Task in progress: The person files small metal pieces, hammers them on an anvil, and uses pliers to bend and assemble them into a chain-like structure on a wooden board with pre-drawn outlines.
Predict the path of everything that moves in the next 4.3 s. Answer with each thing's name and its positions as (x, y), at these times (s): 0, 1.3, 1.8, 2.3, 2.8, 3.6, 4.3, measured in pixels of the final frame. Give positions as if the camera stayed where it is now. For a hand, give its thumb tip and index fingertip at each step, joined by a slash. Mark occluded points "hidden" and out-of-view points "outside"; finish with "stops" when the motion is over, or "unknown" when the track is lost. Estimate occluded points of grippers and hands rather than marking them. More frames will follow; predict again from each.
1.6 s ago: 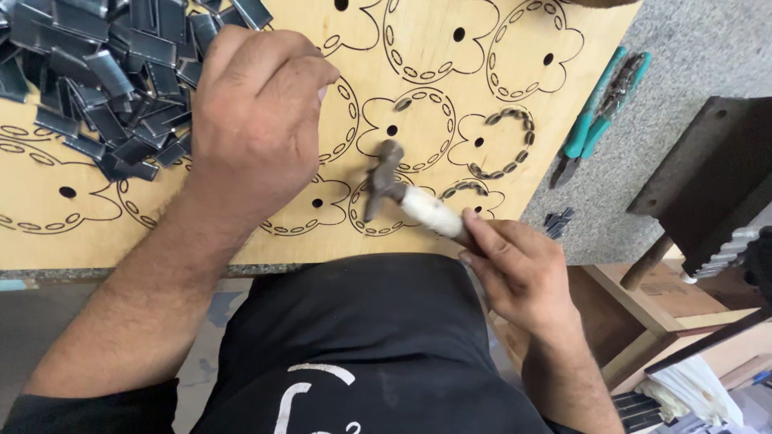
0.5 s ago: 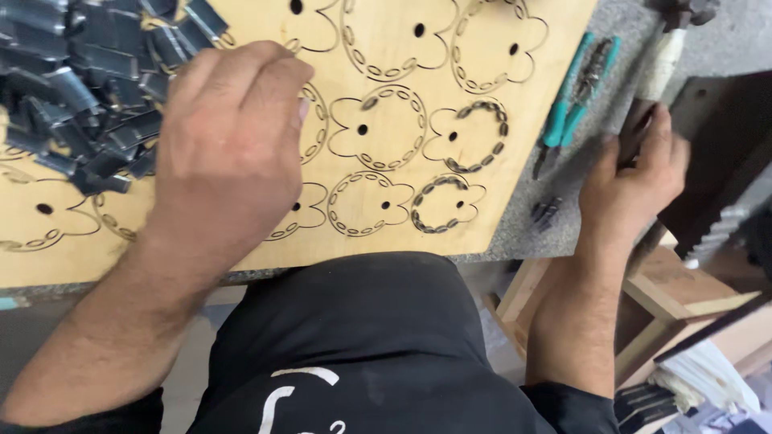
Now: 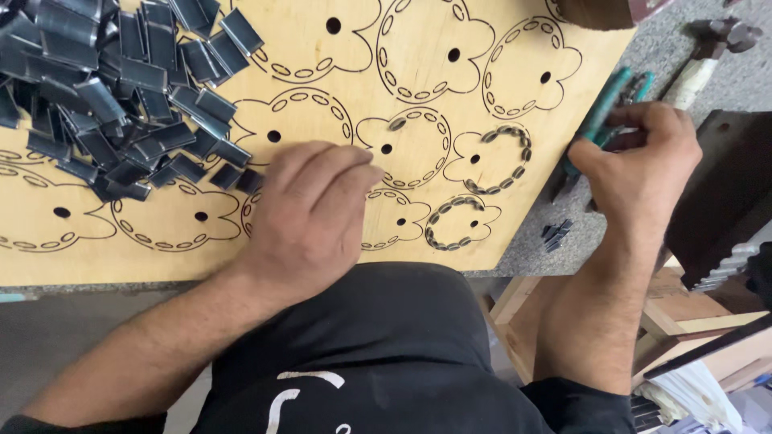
teal-handled cutting pliers: (607, 115) (471, 51) (480, 27) (482, 34) (489, 38) (495, 78) (504, 76)
left hand: (365, 178)/(381, 158) (366, 191)/(374, 159) (366, 193)/(374, 167) (365, 191)/(373, 162) (367, 193)/(375, 164) (375, 180)/(382, 150) (370, 196)/(380, 168)
right hand: (596, 144)/(620, 124) (541, 137)/(625, 14) (550, 100)/outside (541, 120)/(618, 14) (548, 116)/(623, 1) (541, 169)/(666, 56) (542, 194)/(639, 140)

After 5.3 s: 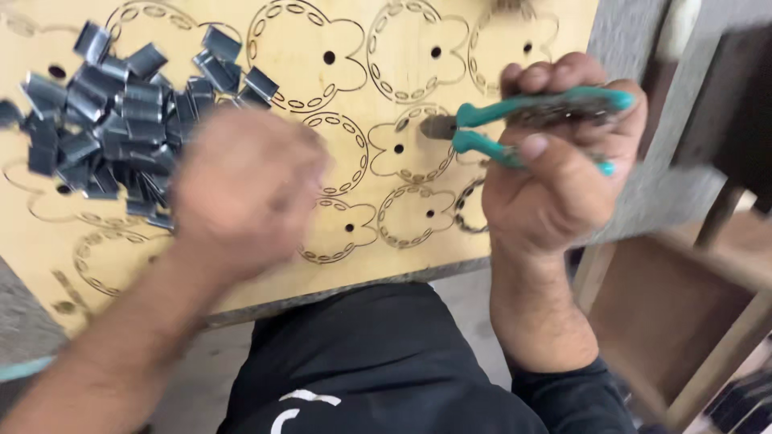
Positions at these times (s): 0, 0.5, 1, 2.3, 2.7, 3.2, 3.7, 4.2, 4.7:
teal-handled cutting pliers: (525, 129) (544, 108) (524, 88) (504, 89) (485, 101) (514, 105) (498, 95) (489, 88) (481, 90)
left hand: (310, 150)/(312, 147) outside (188, 17)/outside (201, 48)/(199, 17) (210, 37)/(209, 5) (204, 35)/(203, 3) (200, 37)/(206, 20) (194, 44)/(196, 30) (186, 43)/(187, 33)
right hand: (541, 139)/(582, 125) (534, 152)/(593, 115) (522, 122)/(599, 81) (507, 117)/(577, 85) (496, 122)/(563, 114) (510, 134)/(608, 96) (499, 128)/(596, 77) (490, 124)/(567, 73) (509, 116)/(563, 90)

